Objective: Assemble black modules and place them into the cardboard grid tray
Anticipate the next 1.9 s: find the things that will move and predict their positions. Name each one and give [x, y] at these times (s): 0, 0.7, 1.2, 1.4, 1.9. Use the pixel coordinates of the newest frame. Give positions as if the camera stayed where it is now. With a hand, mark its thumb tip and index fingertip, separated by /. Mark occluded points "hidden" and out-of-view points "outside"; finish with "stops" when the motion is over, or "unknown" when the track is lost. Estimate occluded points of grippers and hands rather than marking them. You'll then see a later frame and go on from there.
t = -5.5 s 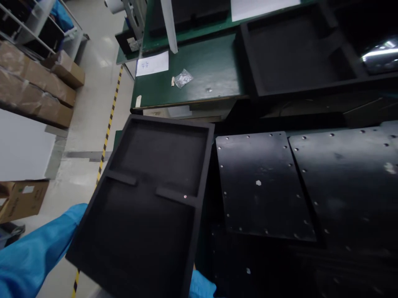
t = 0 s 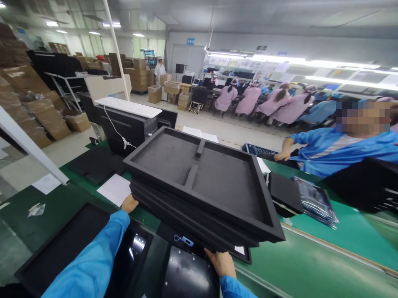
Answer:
stack of black foam trays: [199, 190] [197, 184] [199, 179] [199, 178] [196, 175]
left hand: [137, 201]/[140, 199] [134, 200]/[137, 191] stops

